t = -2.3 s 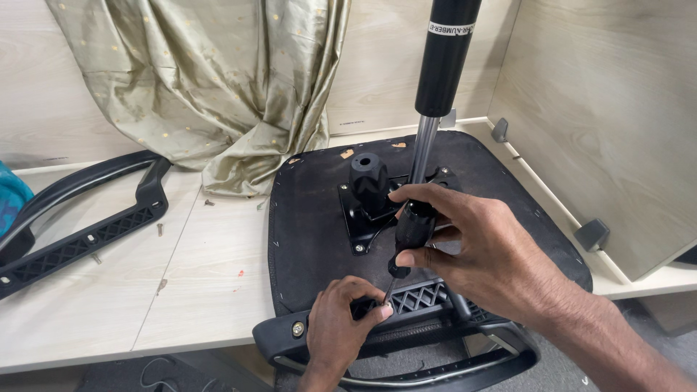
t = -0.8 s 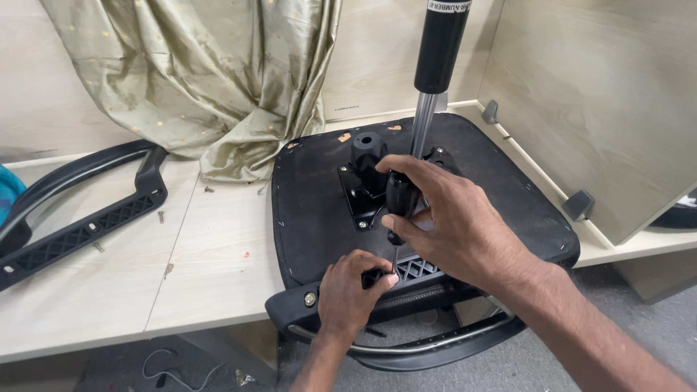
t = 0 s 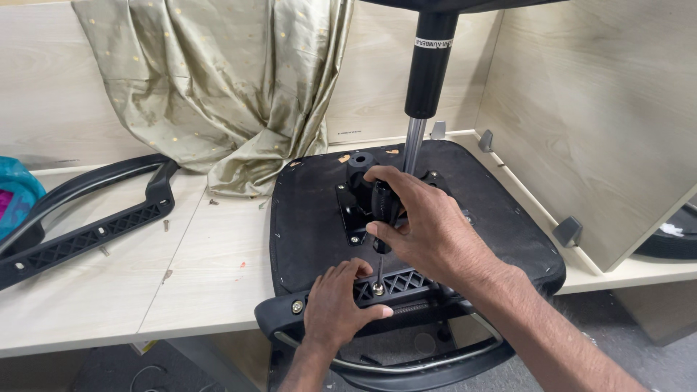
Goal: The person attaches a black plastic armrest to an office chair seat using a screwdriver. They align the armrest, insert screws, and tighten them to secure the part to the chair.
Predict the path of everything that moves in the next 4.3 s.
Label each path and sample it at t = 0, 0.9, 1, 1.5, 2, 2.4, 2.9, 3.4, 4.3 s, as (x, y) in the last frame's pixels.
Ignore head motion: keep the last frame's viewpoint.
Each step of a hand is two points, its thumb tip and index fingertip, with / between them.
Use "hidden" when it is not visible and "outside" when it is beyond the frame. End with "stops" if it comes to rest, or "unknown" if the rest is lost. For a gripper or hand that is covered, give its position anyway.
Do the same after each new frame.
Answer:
right hand: (366, 232)/(365, 175) (372, 239)/(374, 181) (375, 239)/(375, 184) (377, 241)/(375, 185) (366, 229)/(370, 179) (366, 235)/(370, 187) (365, 232)/(368, 182) (368, 214)/(371, 170) (368, 210)/(376, 180)

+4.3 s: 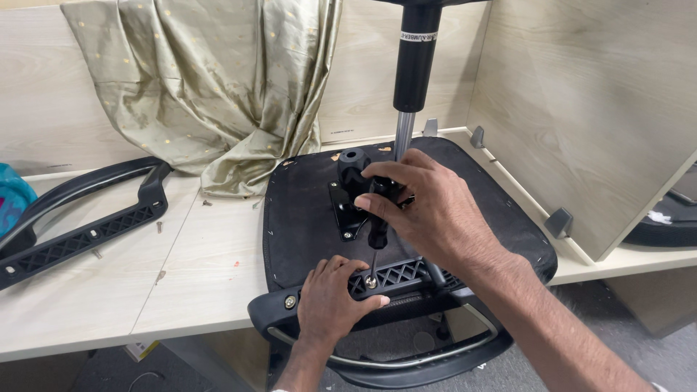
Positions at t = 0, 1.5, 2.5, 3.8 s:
black-handled screwdriver: (380, 218) (389, 231) (378, 230) (381, 229)
left hand: (388, 307)/(362, 273) (364, 315)/(330, 259) stops
right hand: (359, 207)/(367, 177) (370, 220)/(392, 184) (373, 212)/(368, 188) (379, 203)/(376, 179)

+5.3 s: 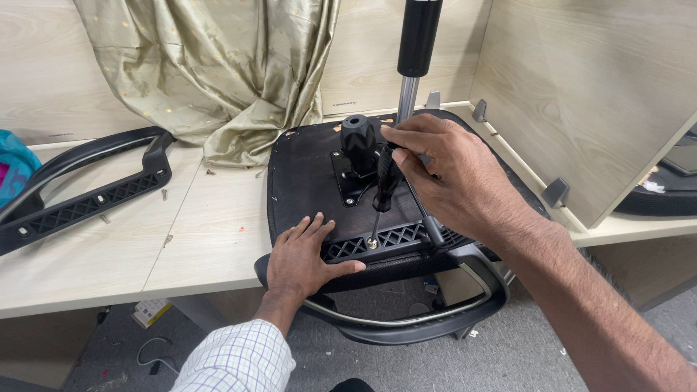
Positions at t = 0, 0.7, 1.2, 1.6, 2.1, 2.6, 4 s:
black-handled screwdriver: (386, 185) (381, 184) (367, 185) (371, 188) (397, 189) (390, 189) (377, 185)
brass-coloured screw: (372, 243) (369, 242) (357, 236) (349, 240) (353, 248) (351, 246) (364, 247)
left hand: (364, 276)/(330, 226) (366, 277)/(331, 227) (363, 277)/(326, 229) (363, 281)/(325, 229) (362, 283)/(324, 238) (363, 283)/(323, 238) (375, 248)/(365, 248)
right hand: (397, 153)/(384, 134) (383, 154)/(375, 139) (365, 175)/(354, 159) (370, 172)/(371, 160) (416, 174)/(412, 158) (407, 178)/(403, 159) (385, 170)/(384, 149)

